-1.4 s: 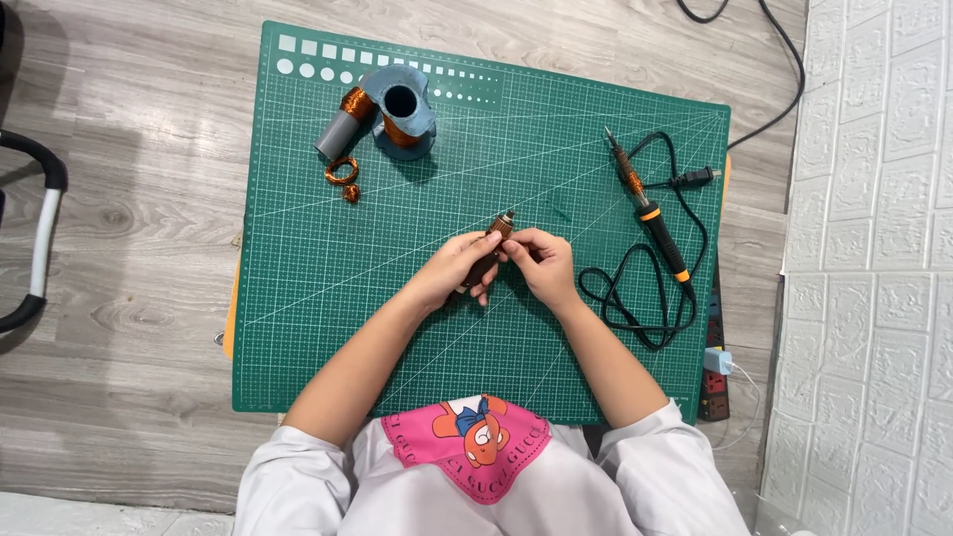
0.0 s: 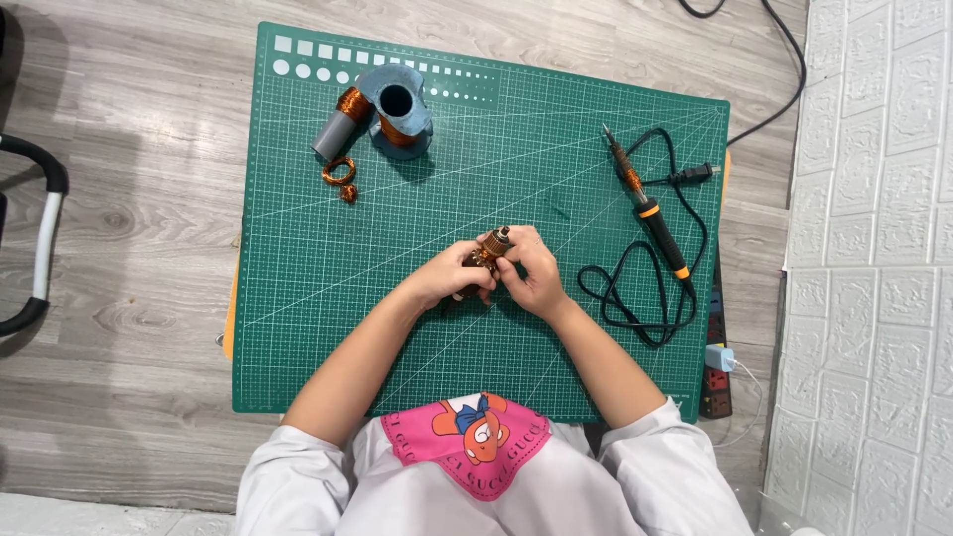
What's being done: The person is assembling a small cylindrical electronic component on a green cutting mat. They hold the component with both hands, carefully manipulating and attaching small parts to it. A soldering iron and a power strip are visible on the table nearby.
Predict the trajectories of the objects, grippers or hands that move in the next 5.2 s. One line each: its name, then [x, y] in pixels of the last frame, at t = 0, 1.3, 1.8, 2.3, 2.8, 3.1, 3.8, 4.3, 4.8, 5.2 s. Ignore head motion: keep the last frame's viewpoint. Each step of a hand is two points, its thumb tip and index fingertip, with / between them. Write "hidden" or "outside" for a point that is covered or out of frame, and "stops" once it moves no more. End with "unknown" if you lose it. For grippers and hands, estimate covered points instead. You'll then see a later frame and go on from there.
left hand: [492, 283]/[494, 276] [505, 262]/[498, 239] [501, 258]/[506, 246] [498, 258]/[508, 256] [508, 270]/[504, 245] [508, 272]/[499, 241] [497, 261]/[502, 242] [493, 248]/[511, 242] [494, 249]/[514, 235] [505, 269]/[502, 237]
right hand: [496, 257]/[501, 270] [514, 237]/[521, 249] [518, 236]/[522, 250] [519, 240]/[519, 256] [520, 242]/[524, 255] [518, 240]/[522, 253] [518, 239]/[521, 250] [519, 236]/[522, 253] [517, 245]/[521, 261] [519, 238]/[523, 253]

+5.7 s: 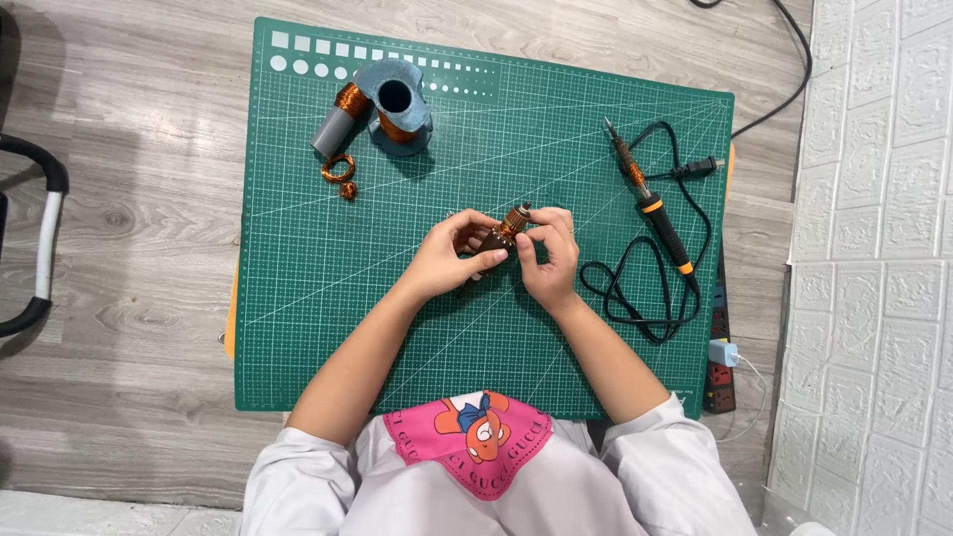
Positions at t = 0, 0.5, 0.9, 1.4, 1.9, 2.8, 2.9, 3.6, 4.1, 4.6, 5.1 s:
left hand: [501, 259]/[498, 229] [499, 251]/[500, 228] [496, 246]/[505, 229] [494, 246]/[512, 236] [493, 244]/[514, 232] [499, 260]/[496, 231] [497, 258]/[495, 231] [487, 242]/[502, 230] [511, 269]/[503, 237] [507, 263]/[497, 229] [500, 250]/[496, 224]

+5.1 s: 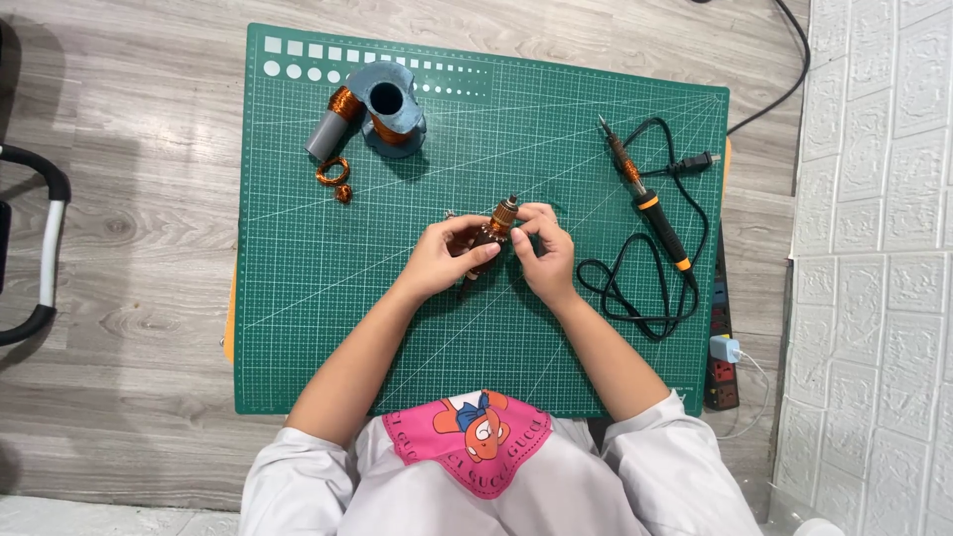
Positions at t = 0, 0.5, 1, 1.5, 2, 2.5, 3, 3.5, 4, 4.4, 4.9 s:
small motor armature with copper windings: [490, 241] [495, 254] [496, 251] [495, 245] [495, 242] [493, 241] [488, 245] [482, 253] [477, 232] [473, 224] [471, 220]
left hand: [496, 248]/[493, 222] [491, 244]/[511, 233] [494, 247]/[503, 232] [504, 266]/[499, 227] [495, 254]/[498, 226] [492, 249]/[501, 224] [493, 249]/[505, 233] [492, 241]/[500, 246] [489, 227]/[495, 223] stops
right hand: [512, 226]/[517, 245] [512, 235]/[517, 255] [516, 234]/[523, 252] [515, 230]/[521, 247] [516, 228]/[521, 238] [517, 226]/[515, 240] [504, 232]/[530, 260] [495, 242]/[537, 262] [497, 228]/[523, 251] [496, 219]/[522, 246] [495, 208]/[527, 237]

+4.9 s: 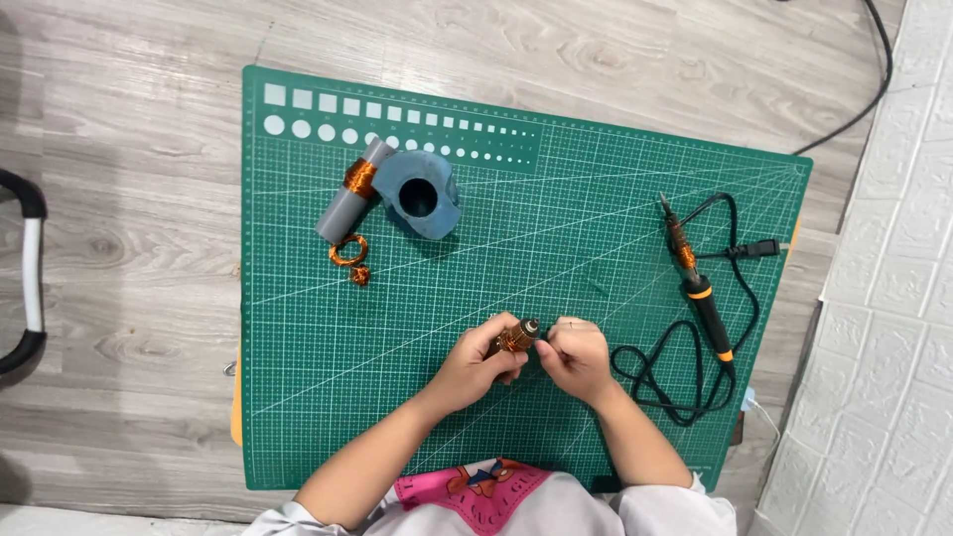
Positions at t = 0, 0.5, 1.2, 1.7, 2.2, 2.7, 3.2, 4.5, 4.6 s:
small motor armature with copper windings: [506, 344] [511, 339] [505, 335] [507, 336] [509, 338] [507, 344] [510, 372] [517, 362] [515, 360]
left hand: [526, 352]/[529, 348] [525, 352]/[528, 346] [512, 352]/[523, 340] [518, 348]/[527, 338] [527, 347]/[527, 345] [524, 371]/[526, 338] [514, 388]/[538, 354] [547, 384]/[527, 336] [546, 383]/[525, 331]
right hand: [534, 335]/[565, 365] [532, 327]/[564, 357] [532, 336]/[560, 354] [534, 335]/[564, 355] [542, 407]/[590, 358] [531, 339]/[578, 361] [531, 346]/[573, 377] [538, 352]/[532, 350] [538, 348]/[531, 348]

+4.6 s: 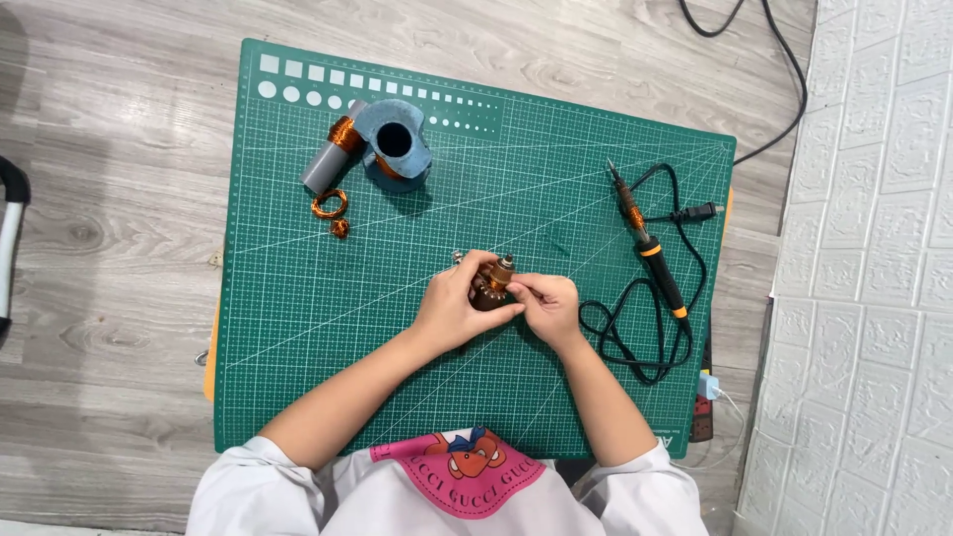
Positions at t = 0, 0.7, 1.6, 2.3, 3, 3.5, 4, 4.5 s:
left hand: [518, 309]/[497, 261] [500, 298]/[497, 253] [500, 306]/[508, 263] [509, 315]/[510, 248] [504, 307]/[512, 245] [512, 317]/[510, 247] [508, 317]/[506, 247] [498, 309]/[499, 244]

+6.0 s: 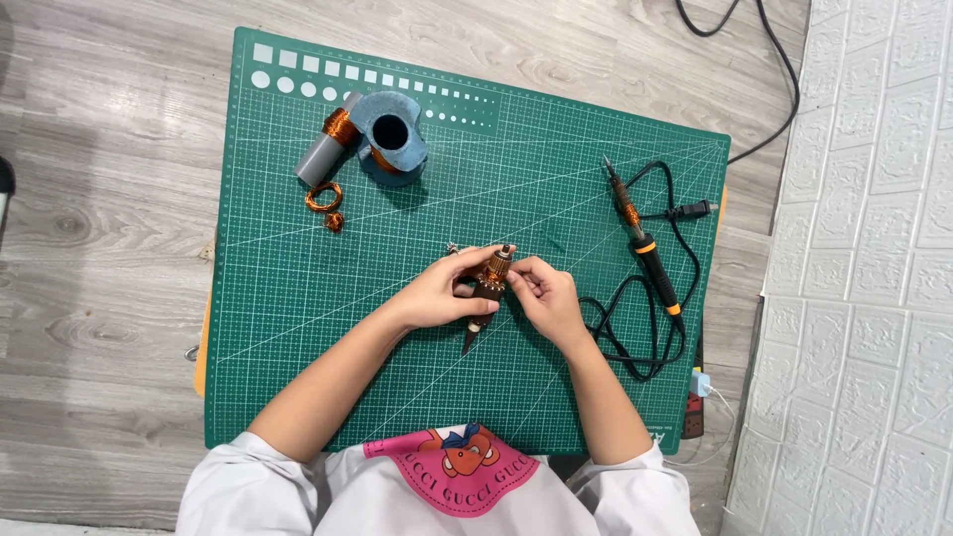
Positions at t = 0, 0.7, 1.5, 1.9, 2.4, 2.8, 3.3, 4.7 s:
left hand: [495, 309]/[505, 249] [502, 313]/[504, 247] [499, 307]/[497, 249] [498, 303]/[498, 248] [504, 322]/[504, 243] [496, 306]/[500, 239] [493, 300]/[501, 232] [502, 312]/[524, 259]

